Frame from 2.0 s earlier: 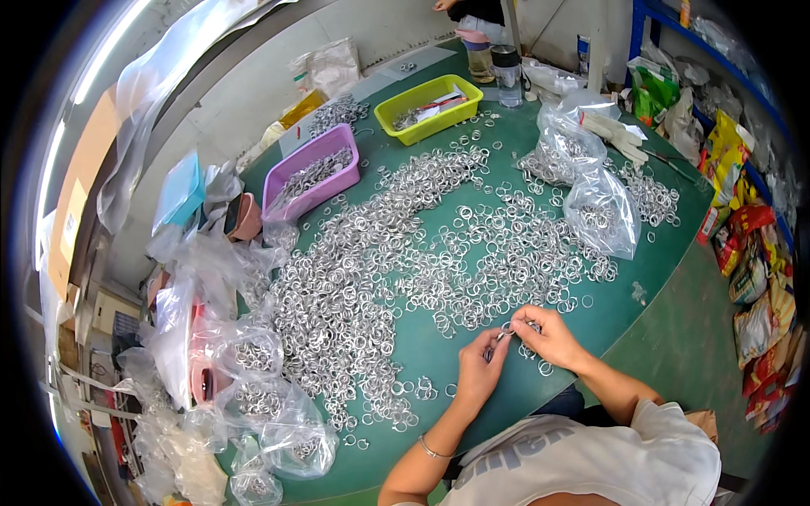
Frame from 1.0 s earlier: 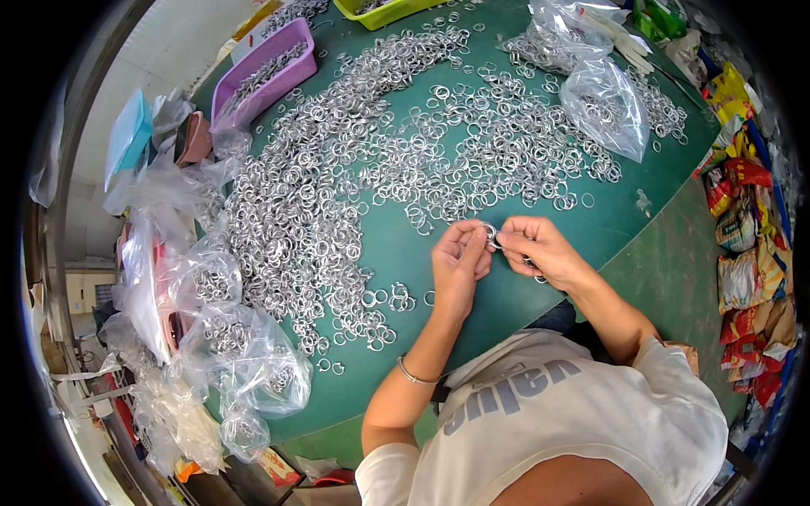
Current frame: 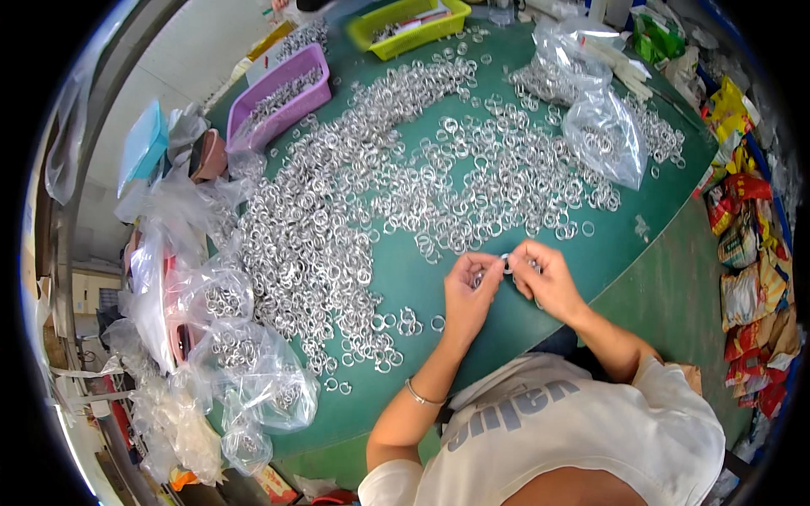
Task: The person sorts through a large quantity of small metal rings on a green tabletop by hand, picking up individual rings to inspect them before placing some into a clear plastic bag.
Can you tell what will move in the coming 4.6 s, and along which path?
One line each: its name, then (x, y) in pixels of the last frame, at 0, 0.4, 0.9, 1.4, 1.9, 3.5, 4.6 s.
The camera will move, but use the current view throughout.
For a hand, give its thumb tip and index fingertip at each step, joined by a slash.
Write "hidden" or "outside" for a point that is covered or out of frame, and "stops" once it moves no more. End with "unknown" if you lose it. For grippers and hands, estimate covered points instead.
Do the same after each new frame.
small bunch of metal rings: (477, 277) (480, 279) (494, 285) (485, 284) hidden hidden hidden
left hand: (497, 264)/(496, 261) (509, 271)/(499, 253) (516, 272)/(513, 256) (503, 265)/(508, 257) (510, 274)/(514, 262) (494, 268)/(501, 279) (484, 255)/(498, 254)
right hand: (511, 258)/(514, 272) (510, 260)/(509, 264) (521, 264)/(522, 261) (511, 268)/(510, 266) (520, 260)/(520, 279) (513, 272)/(515, 273) (536, 224)/(517, 229)

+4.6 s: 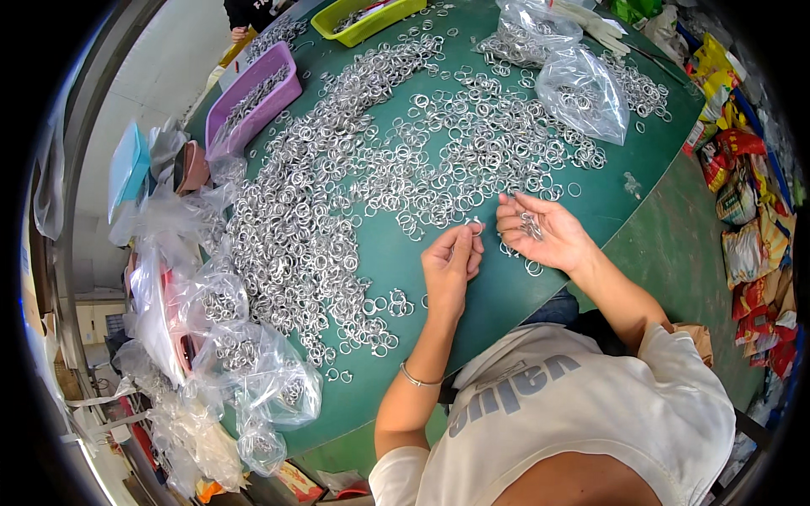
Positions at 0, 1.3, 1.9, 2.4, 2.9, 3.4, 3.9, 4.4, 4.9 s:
small bunch of metal rings: hidden (415, 280) (462, 290) (497, 296) (479, 302) (454, 282) hidden hidden hidden
handful of metal rings: (530, 225) hidden (573, 237) (556, 266) (553, 268) (592, 204) (579, 204) (572, 194) (564, 185)
metal ring with clasp: (534, 267) (534, 267) (540, 237) (520, 270) (520, 270) hidden hidden hidden hidden
left hand: (467, 228)/(482, 225) (405, 263)/(413, 248) (470, 296)/(480, 284) (529, 285)/(514, 280) (503, 277)/(505, 276) (469, 256)/(469, 247) (505, 238)/(500, 225) (513, 190)/(505, 175) (442, 214)/(443, 199)
right hand: (518, 191)/(498, 198) (543, 204)/(536, 219) (547, 233)/(545, 243) (530, 265)/(525, 271) (527, 264)/(522, 275) (571, 202)/(576, 182) (555, 197)/(554, 189) (574, 166)/(576, 160) (543, 179)/(544, 177)

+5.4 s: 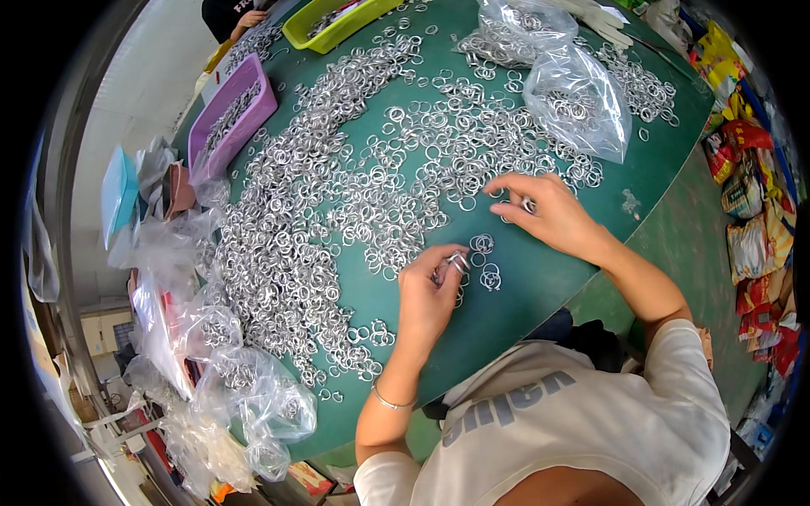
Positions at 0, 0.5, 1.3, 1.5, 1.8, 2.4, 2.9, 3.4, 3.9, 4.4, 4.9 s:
small bunch of metal rings: (438, 276) (412, 305) hidden hidden hidden hidden hidden hidden hidden hidden hidden
handful of metal rings: (528, 205) (508, 190) hidden hidden hidden (484, 246) (532, 258) (511, 214) (514, 215) stops
thick silver metal rings: (458, 263) (432, 288) (304, 365) (250, 381) (230, 388) hidden hidden hidden hidden hidden hidden
left hand: (458, 263)/(461, 250) (432, 290)/(433, 277) (307, 371)/(303, 355) (253, 384)/(247, 376) (232, 391)/(226, 387) (387, 336)/(394, 319) (422, 292)/(426, 282) (374, 296)/(367, 285) (351, 290)/(349, 267) (397, 277)/(392, 260) (446, 239)/(427, 217)
right hand: (496, 214)/(489, 193) (472, 201)/(472, 209) (451, 251)/(454, 246) (450, 252)/(452, 247) (451, 259)/(454, 255) (450, 254)/(451, 251) (513, 217)/(507, 241) (480, 218)/(473, 203) (472, 274)/(466, 260) (484, 205)/(493, 200) (494, 198)/(489, 209)

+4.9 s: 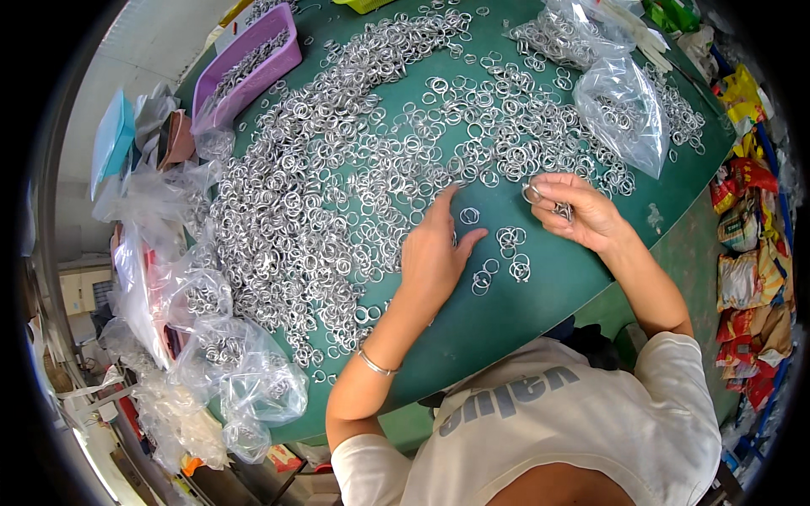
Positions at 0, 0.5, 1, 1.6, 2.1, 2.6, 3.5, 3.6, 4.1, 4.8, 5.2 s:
small bunch of metal rings: hidden hidden (466, 284) (456, 290) (448, 296) (462, 291) (439, 295) (419, 316) (395, 334) (262, 445) hidden
handful of metal rings: (561, 210) (544, 235) (546, 245) (529, 242) (515, 240) (573, 222) hidden hidden hidden hidden hidden
left hand: (475, 223)/(458, 198) (474, 252)/(490, 251) (469, 246)/(493, 251) (447, 256)/(463, 265) (440, 259)/(467, 255) (421, 257)/(471, 236) (398, 268)/(432, 241) (394, 289)/(422, 268) (375, 308)/(393, 300) (249, 460)/(245, 442) (259, 444)/(262, 461)
right hand: (538, 189)/(530, 199) (539, 209)/(533, 225) (525, 221)/(523, 231) (470, 227)/(474, 208) (495, 217)/(490, 227) (572, 182)/(541, 185) (503, 259)/(495, 245) (491, 268)/(482, 258) (485, 264)/(479, 262) (481, 254)/(479, 256) (435, 286)/(434, 285)

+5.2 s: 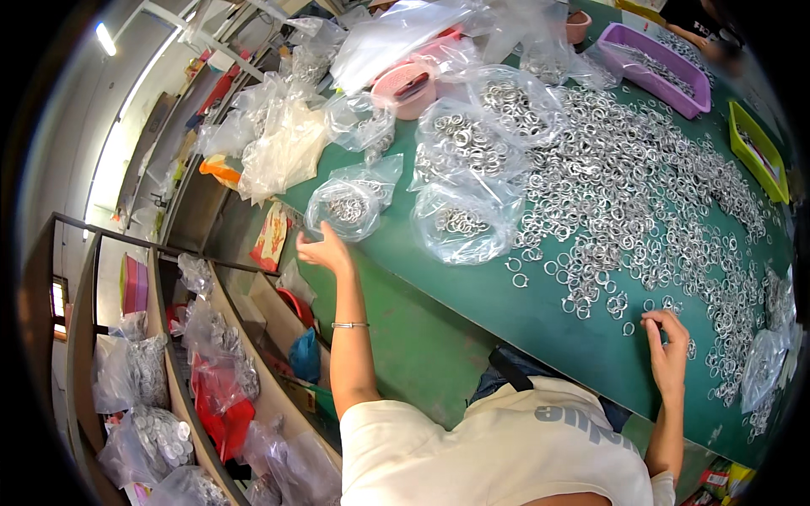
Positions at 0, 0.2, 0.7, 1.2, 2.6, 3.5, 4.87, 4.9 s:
small clear plastic bag of rings: (347, 205) (342, 203) (333, 198) (345, 198) (365, 195) stops
left hand: (317, 228)/(296, 240) (323, 211)/(322, 214) (324, 208)/(320, 204) (334, 191)/(327, 188) (381, 209)/(381, 196) (602, 297)/(611, 270) (569, 298)/(576, 277) (571, 295)/(576, 275)
right hand: (651, 321)/(648, 320) (620, 312)/(619, 308) (598, 313)/(599, 306) (360, 241)/(354, 216) (425, 251)/(418, 232) (673, 325)/(677, 310) (651, 299)/(643, 301) (641, 300)/(632, 299)

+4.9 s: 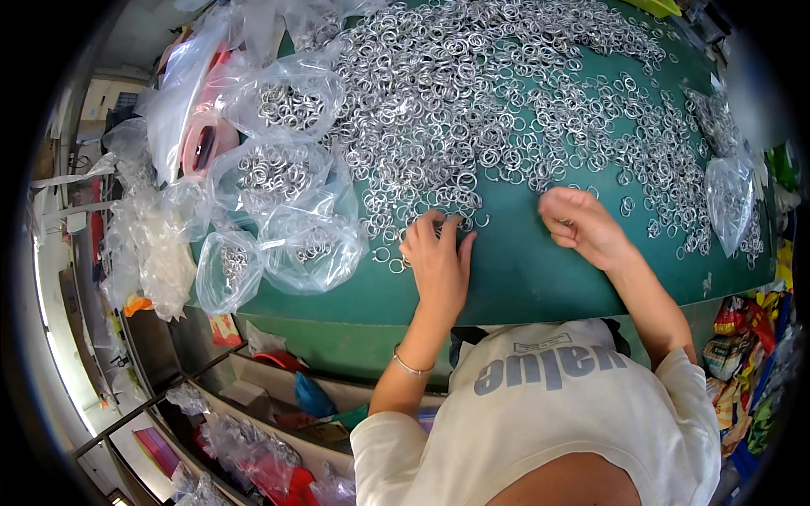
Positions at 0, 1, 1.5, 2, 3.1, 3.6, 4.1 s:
cluster of silver rings: hidden hidden hidden hidden (612, 179) (582, 188) hidden
left hand: (466, 238)/(457, 218) (483, 235)/(487, 227) (480, 236)/(484, 223) (447, 217)/(461, 177) (539, 182)/(541, 157) (491, 192)/(513, 166) (482, 156)/(485, 137)
right hand: (543, 208)/(534, 211) (517, 217)/(519, 243) (521, 222)/(518, 243) (563, 176)/(541, 150) (607, 149)/(594, 155) (575, 194)/(572, 185) (573, 194)/(570, 176)

